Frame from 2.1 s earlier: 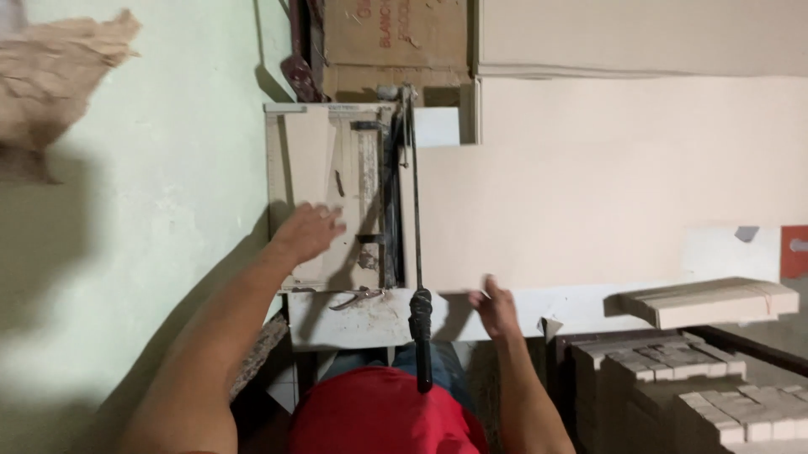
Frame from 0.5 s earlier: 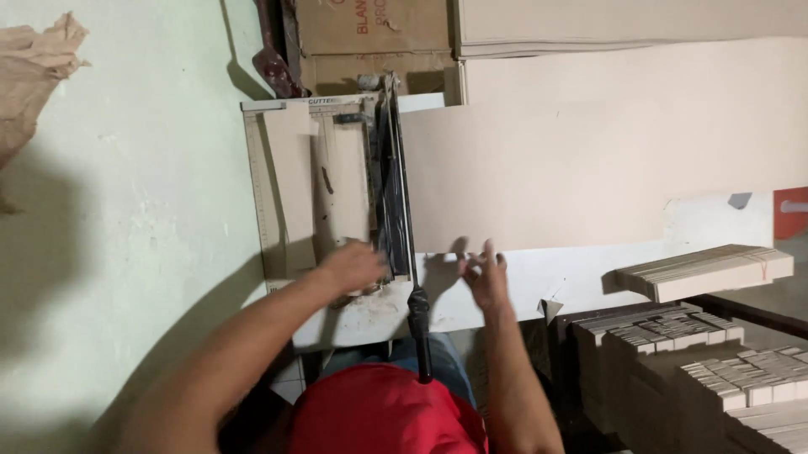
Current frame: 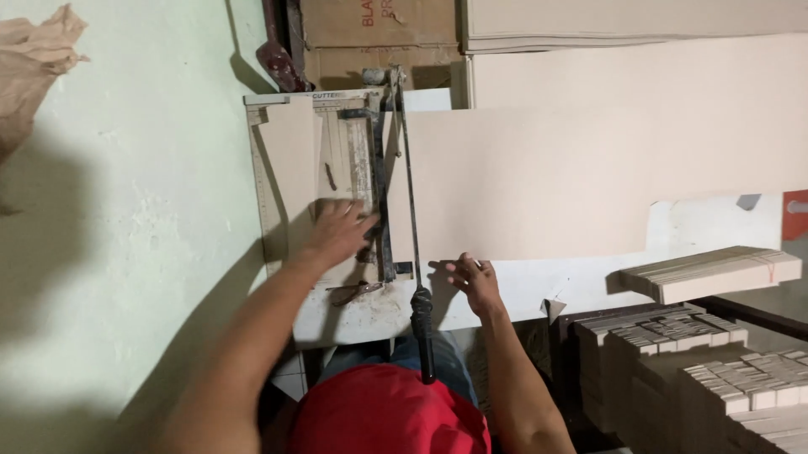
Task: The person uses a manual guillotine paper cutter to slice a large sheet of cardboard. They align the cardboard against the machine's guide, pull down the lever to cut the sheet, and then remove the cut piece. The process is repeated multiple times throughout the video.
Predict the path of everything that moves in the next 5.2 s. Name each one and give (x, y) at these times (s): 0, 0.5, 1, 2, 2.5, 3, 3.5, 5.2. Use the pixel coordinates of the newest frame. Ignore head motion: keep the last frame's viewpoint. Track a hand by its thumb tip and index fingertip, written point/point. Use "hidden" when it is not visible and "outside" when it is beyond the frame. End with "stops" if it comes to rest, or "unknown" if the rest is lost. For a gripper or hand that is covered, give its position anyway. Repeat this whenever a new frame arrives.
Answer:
cutter blade lever with black handle: (422, 304) (419, 301) (420, 304) (424, 305) (424, 305) (424, 305) (413, 289) (418, 305)
narrow cardboard strip: hidden hidden (397, 183) (289, 170) (303, 160) (299, 168) (299, 168) hidden
narrow cardboard strip: hidden hidden hidden hidden hidden hidden (396, 175) (303, 172)
left hand: (361, 242)/(371, 217) (397, 243)/(391, 189) (397, 245)/(403, 209) (324, 188)/(269, 155) (337, 186)/(320, 142) (398, 242)/(390, 193) (398, 241)/(393, 185) (308, 224)/(289, 186)
right hand: (464, 251)/(464, 258) (397, 319)/(427, 275) (398, 322)/(428, 283) (498, 246)/(512, 260) (482, 259)/(487, 264) (453, 261)/(452, 272) (413, 311)/(425, 278) unknown

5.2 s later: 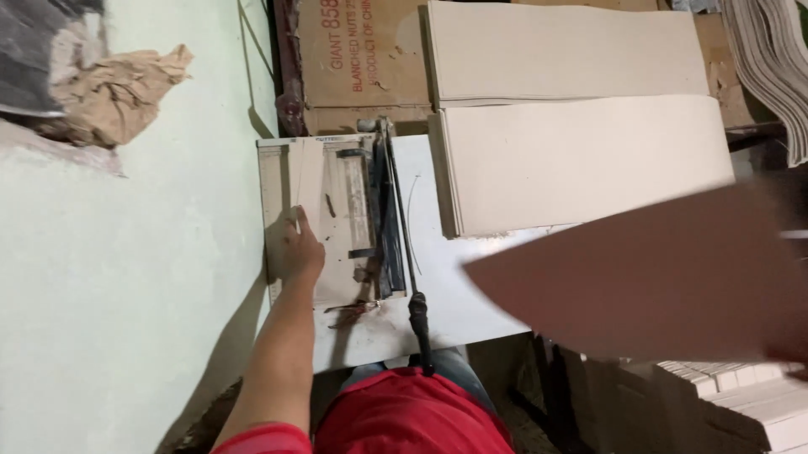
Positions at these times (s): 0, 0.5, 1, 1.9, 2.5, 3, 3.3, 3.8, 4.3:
large beige cardboard sheet: hidden (559, 201) (551, 202) (481, 210) (479, 204) (485, 203) (485, 203) (485, 203) (478, 220)
narrow cardboard strip: hidden hidden hidden hidden hidden (386, 214) (386, 214) (313, 212) (308, 186)
left hand: (314, 242)/(298, 209) (351, 308)/(327, 274) (356, 357)/(341, 331) (386, 270)/(383, 249) (388, 256)/(380, 216) (387, 257)/(382, 212) (381, 240)/(381, 208) (343, 265)/(338, 270) (315, 214)/(297, 181)

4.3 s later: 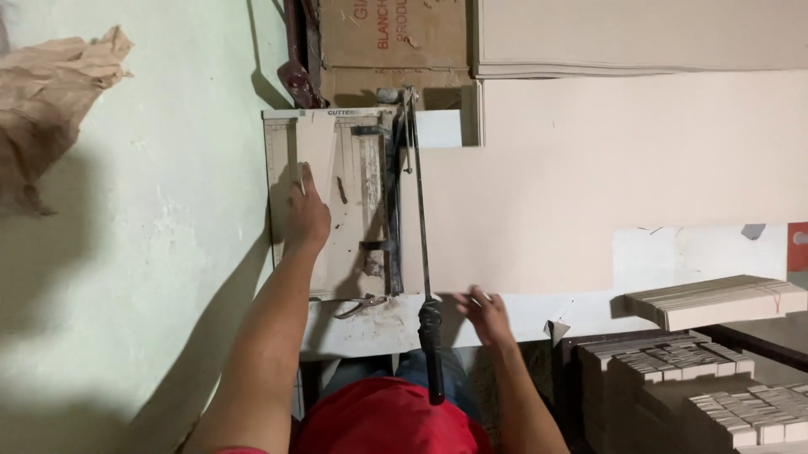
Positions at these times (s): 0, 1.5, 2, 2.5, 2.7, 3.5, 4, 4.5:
cutter blade lever with black handle: (431, 317) (419, 300) (428, 317) (428, 317) (428, 317) (428, 317) (420, 307) (427, 320)
large beige cardboard sheet: (508, 219) (513, 188) (513, 188) (519, 189) (517, 191) (499, 198) stops
narrow cardboard strip: hidden (404, 183) (396, 219) (316, 176) (314, 172) (313, 179) stops
left hand: (322, 204)/(302, 165) (402, 247)/(399, 196) (404, 280)/(397, 289) (326, 239)/(330, 235) (335, 228)/(333, 199) (407, 252)/(402, 200) (401, 254)/(398, 200) (404, 268)/(398, 276)
right hand: (478, 284)/(481, 290) (416, 330)/(431, 292) (441, 224)/(429, 222) (452, 236)/(441, 236) (508, 254)/(513, 267) (477, 265)/(473, 277) (414, 328)/(430, 294) (451, 293)/(449, 292)

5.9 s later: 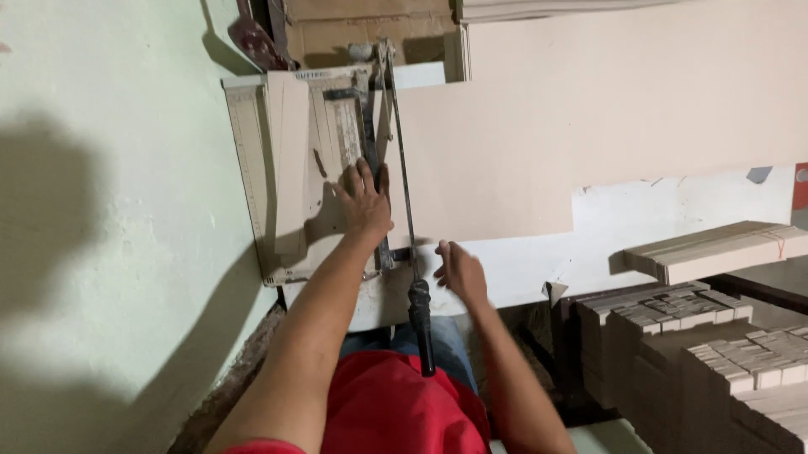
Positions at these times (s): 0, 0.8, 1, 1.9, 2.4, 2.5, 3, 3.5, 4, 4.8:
cutter blade lever with black handle: (419, 296) (422, 298) (419, 293) (419, 293) (419, 293) (419, 293) (416, 277) (419, 290) (419, 290) (412, 273)
large beige cardboard sheet: (477, 161) (477, 161) (477, 161) (467, 161) (468, 159) (475, 159) (475, 159) (475, 159) (458, 166) (466, 155)
narrow cardboard strip: hidden (390, 168) (372, 173) (319, 170) (319, 170) (319, 170) (319, 170) (319, 170) hidden hidden
narrow cardboard strip: hidden hidden hidden hidden hidden hidden (393, 161) (347, 171) (320, 159) (319, 165)
left hand: (391, 222)/(382, 170) (389, 204)/(399, 209) (392, 248)/(389, 249) (299, 172)/(263, 147) (396, 221)/(385, 170) (392, 221)/(381, 173) (392, 224)/(385, 169) (375, 247)/(371, 246) (350, 215)/(357, 197) (392, 228)/(384, 171)
right hand: (440, 240)/(435, 254) (421, 297)/(431, 266) (457, 257)/(454, 257) (454, 232)/(448, 243) (452, 228)/(440, 248) (442, 239)/(439, 253) (415, 302)/(426, 264) (462, 253)/(465, 256) (455, 241)/(456, 248) (413, 301)/(422, 265)

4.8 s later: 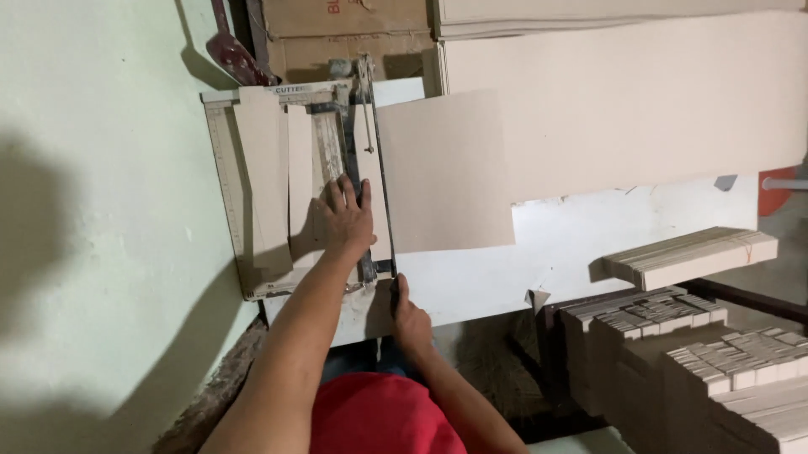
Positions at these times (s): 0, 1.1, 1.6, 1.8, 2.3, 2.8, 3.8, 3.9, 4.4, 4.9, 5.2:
cutter blade lever with black handle: (395, 289) (402, 307) (402, 307) (402, 307) (398, 292) (401, 311) (401, 311) (401, 311) (396, 295) (402, 308) (404, 309)
large beige cardboard sheet: (446, 172) (428, 198) (429, 183) (425, 181) (425, 181) (425, 181) (425, 181) (425, 181) (425, 181) (425, 181) (430, 186)
narrow cardboard strip: (372, 177) (255, 169) (265, 175) (265, 175) (265, 175) (265, 175) hidden hidden hidden hidden hidden
narrow cardboard strip: hidden hidden hidden hidden (372, 182) (332, 187) (301, 184) (301, 184) (301, 184) (301, 184) hidden
narrow cardboard strip: hidden hidden hidden hidden hidden hidden hidden hidden (369, 176) (373, 188) (305, 189)
left hand: (374, 244)/(365, 188) (290, 211)/(250, 167) (382, 238)/(362, 188) (374, 240)/(359, 191) (373, 242)/(364, 185) (360, 260)/(358, 262) (374, 244)/(366, 193) (372, 245)/(366, 192) (373, 245)/(368, 186) (389, 246)/(387, 233) (342, 264)/(342, 267)
right hand: (397, 317)/(405, 280) (436, 266)/(437, 275) (428, 253)/(426, 263) (416, 266)/(417, 279) (394, 312)/(407, 284) (435, 266)/(443, 267) (421, 260)/(420, 274) (400, 293)/(415, 273) (391, 322)/(405, 283) (395, 320)/(413, 279) (463, 243)/(487, 225)

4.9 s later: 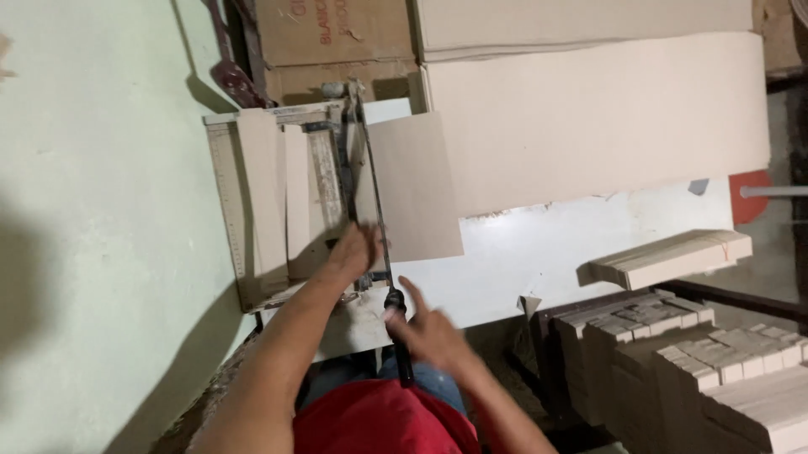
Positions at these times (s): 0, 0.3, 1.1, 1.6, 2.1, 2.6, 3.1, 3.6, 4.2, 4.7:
large beige cardboard sheet: (414, 188) (419, 190) (398, 192) (402, 191) (402, 191) (403, 192) (390, 204) (391, 191) (391, 191) (399, 192)
narrow cardboard strip: (366, 195) (301, 196) (299, 187) (299, 187) (299, 187) (299, 187) (299, 187) (299, 187) (299, 187) hidden
narrow cardboard strip: hidden hidden hidden hidden (368, 193) (271, 181) (262, 188) stops
narrow cardboard strip: hidden hidden hidden hidden hidden hidden hidden hidden (367, 195) (305, 203)
left hand: (382, 251)/(381, 239) (338, 267)/(338, 271) (374, 245)/(362, 195) (370, 251)/(359, 195) (381, 251)/(375, 242) (292, 251)/(300, 252) (330, 252)/(334, 234) (371, 251)/(360, 196) (379, 245)/(377, 205) (332, 283)/(330, 286)
right hand: (388, 314)/(404, 276) (452, 243)/(475, 227) (439, 242)/(443, 227) (378, 328)/(399, 283) (388, 301)/(403, 272) (419, 248)/(444, 226) (420, 243)/(423, 236) (407, 256)/(427, 233) (379, 324)/(403, 283) (392, 259)/(428, 224)

